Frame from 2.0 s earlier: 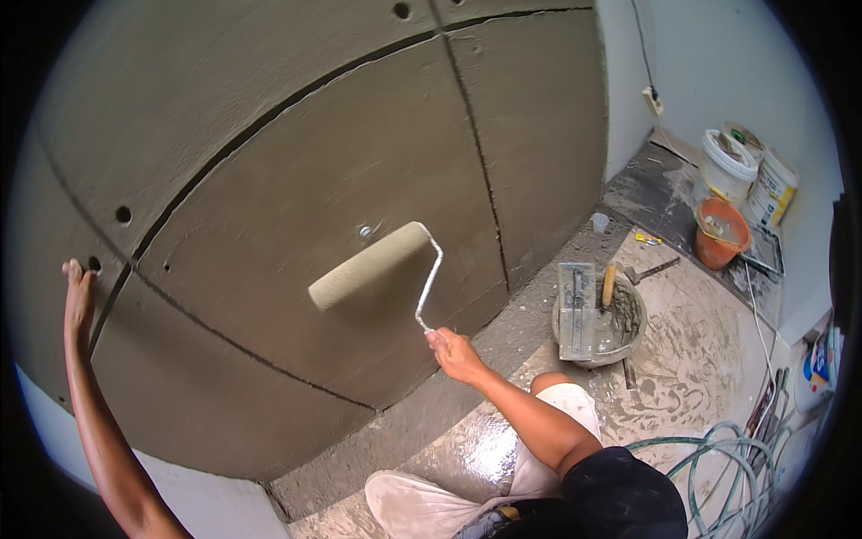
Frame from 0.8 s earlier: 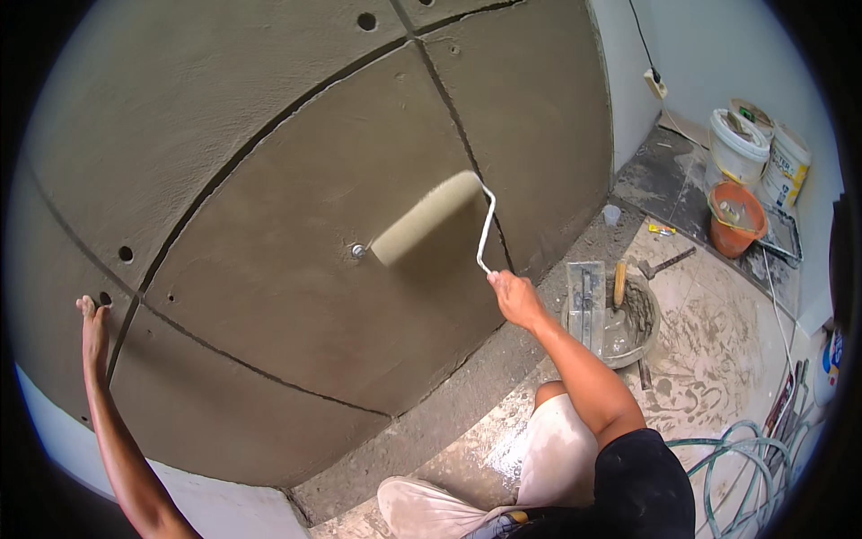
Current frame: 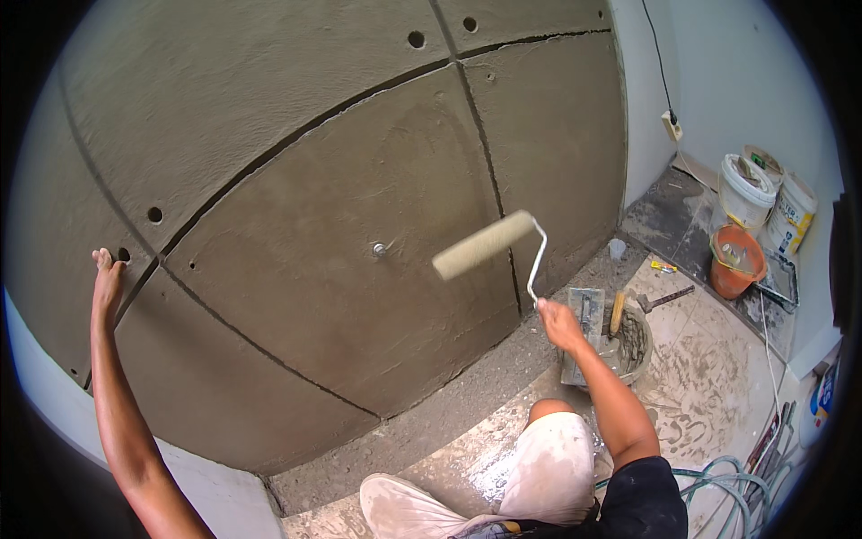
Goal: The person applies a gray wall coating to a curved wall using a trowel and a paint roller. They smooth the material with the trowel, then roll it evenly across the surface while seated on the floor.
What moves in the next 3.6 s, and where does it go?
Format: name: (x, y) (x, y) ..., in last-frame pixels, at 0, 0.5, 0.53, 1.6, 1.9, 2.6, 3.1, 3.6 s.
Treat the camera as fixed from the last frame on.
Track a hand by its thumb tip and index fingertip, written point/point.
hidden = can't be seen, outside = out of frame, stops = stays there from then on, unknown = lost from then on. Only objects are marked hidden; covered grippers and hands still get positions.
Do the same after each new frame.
paint roller with white handle: (483, 245) (481, 278) (482, 273) (462, 247) (474, 304) (414, 134) (464, 124) (483, 125)
right hand: (540, 300)/(544, 316) (535, 318)/(541, 330) (536, 315)/(541, 326) (522, 307)/(525, 328) (518, 345)/(524, 361) (481, 206)/(487, 229) (555, 169)/(571, 187) (570, 123)/(597, 123)

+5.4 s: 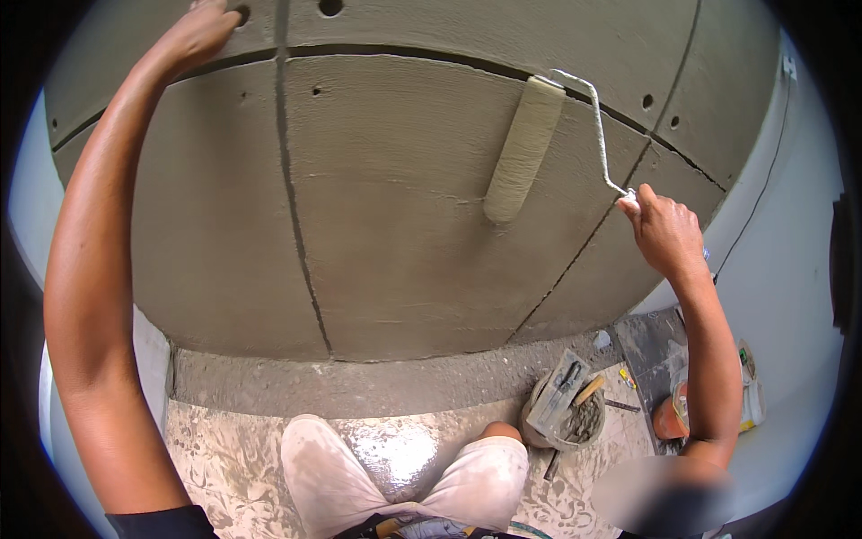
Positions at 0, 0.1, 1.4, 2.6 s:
paint roller with white handle: (524, 151) (532, 156) (404, 118) (319, 231)
left hand: (212, 17)/outside (208, 17)/outside (214, 17)/outside (240, 17)/(234, 12)
right hand: (616, 199)/(642, 208) (628, 205)/(653, 215) (531, 164)/(565, 180) (413, 267)/(447, 264)

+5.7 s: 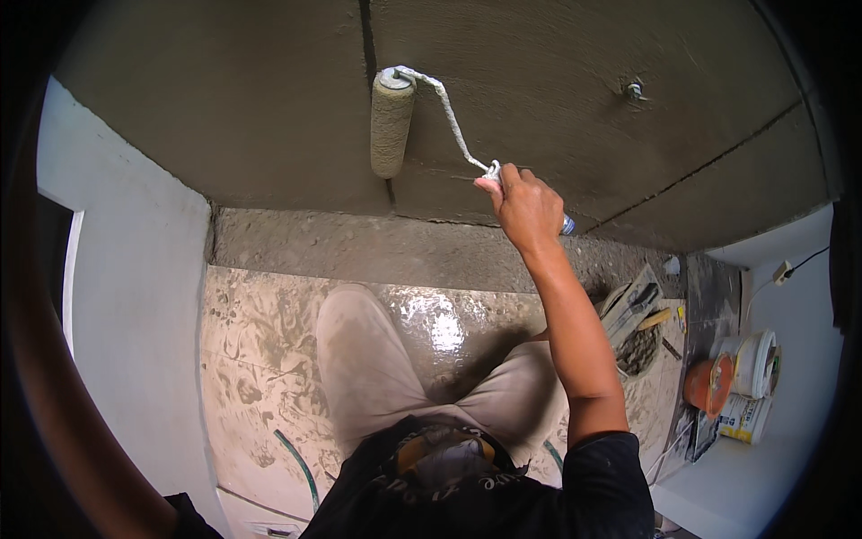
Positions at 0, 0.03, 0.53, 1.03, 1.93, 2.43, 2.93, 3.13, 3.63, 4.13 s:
paint roller with white handle: (391, 125) (390, 125) (580, 163) (661, 200) (670, 132) hidden (608, 177) (606, 165) (724, 75) (634, 152)
right hand: (483, 184)/(513, 187) (486, 184)/(515, 187) (635, 233)/(653, 240) (675, 275)/(673, 288) (671, 223)/(648, 236) (766, 163)/(741, 177) (608, 257)/(591, 267) (606, 242)/(590, 252) (699, 176)/(675, 185) (626, 234)/(615, 243)

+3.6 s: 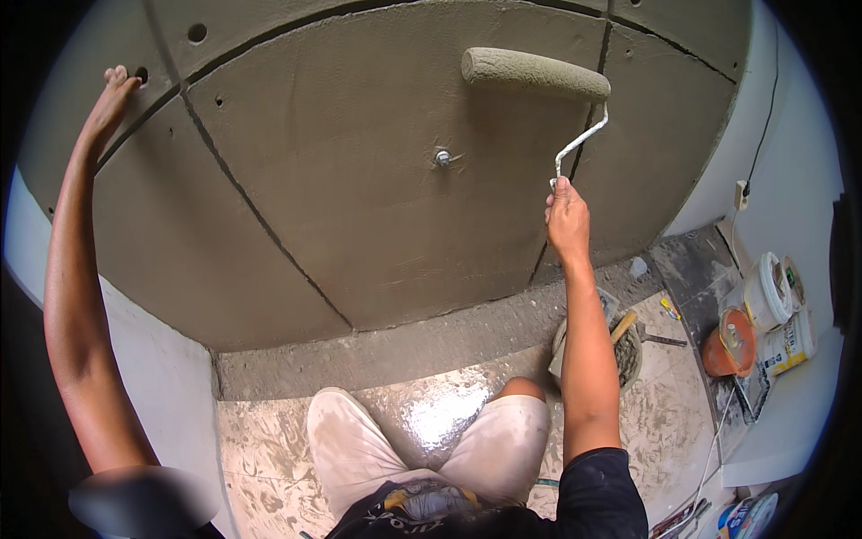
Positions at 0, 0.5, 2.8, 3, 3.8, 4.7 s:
paint roller with white handle: (536, 75) (514, 197) (521, 168) (509, 210) (395, 235) (369, 109)
right hand: (559, 183)/(549, 204) (536, 270)/(535, 282) (537, 250)/(536, 259) (523, 288)/(522, 301) (413, 340)/(423, 342) (216, 199)/(237, 206)

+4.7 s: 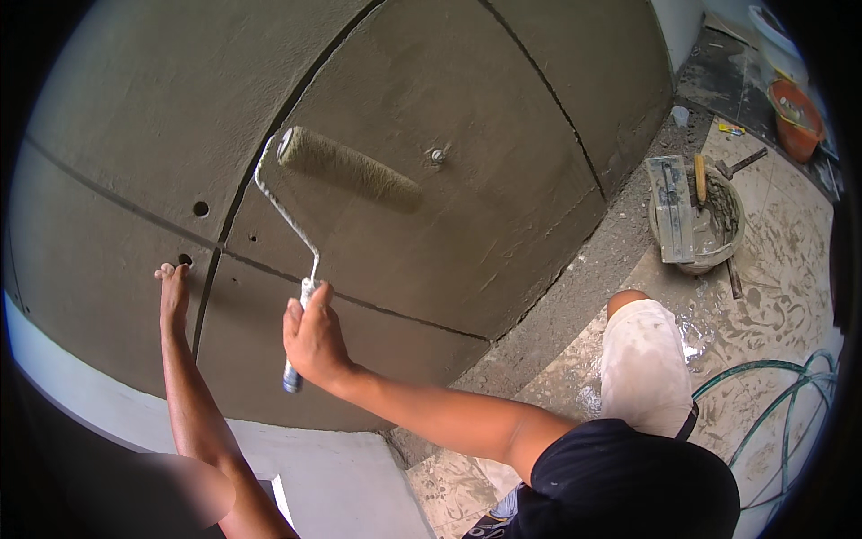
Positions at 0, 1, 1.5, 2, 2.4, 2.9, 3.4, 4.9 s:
paint roller with white handle: (350, 170) (391, 120) (383, 108) (390, 104) (383, 111) (386, 226) (417, 229) (467, 211)
right hand: (292, 301)/(311, 297) (297, 219)/(302, 227) (305, 212)/(311, 218) (299, 201)/(302, 207) (307, 221)/(314, 222) (411, 329)/(417, 317) (485, 299)/(486, 287) (570, 197)/(567, 192)

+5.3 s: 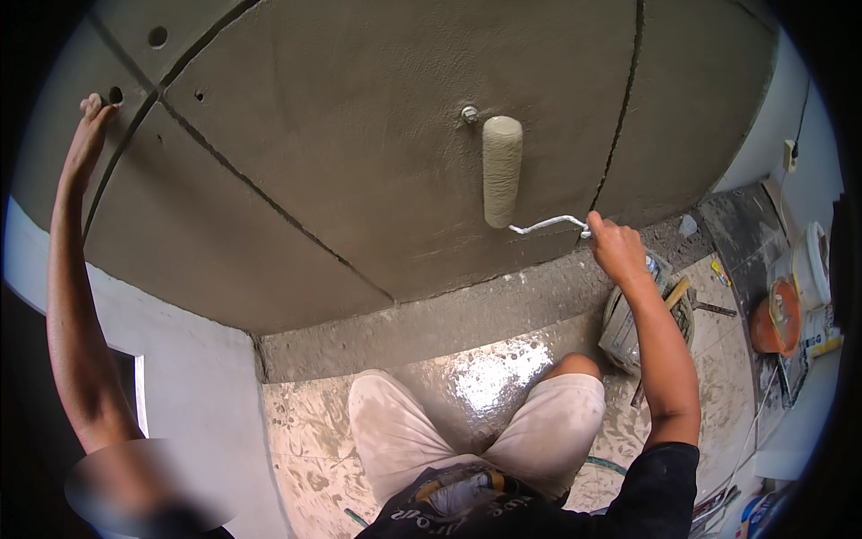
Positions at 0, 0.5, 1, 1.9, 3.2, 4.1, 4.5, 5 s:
paint roller with white handle: (501, 171) (383, 199) (320, 218) (449, 237) (296, 93) (254, 113) (304, 82) (531, 20)
left hand: (105, 107)/(98, 106) (113, 104)/(106, 105) (123, 101)/(112, 99) (283, 331)/(266, 316) (363, 429)/(335, 411) (354, 415)/(326, 399) (352, 410)/(325, 393) (340, 426)/(313, 409)
right hand: (597, 233)/(597, 225) (499, 243)/(497, 235) (438, 237)/(438, 234) (499, 340)/(503, 350) (357, 197)/(360, 228) (361, 99)/(427, 94) (420, 46)/(492, 42) (669, 45)/(706, 63)

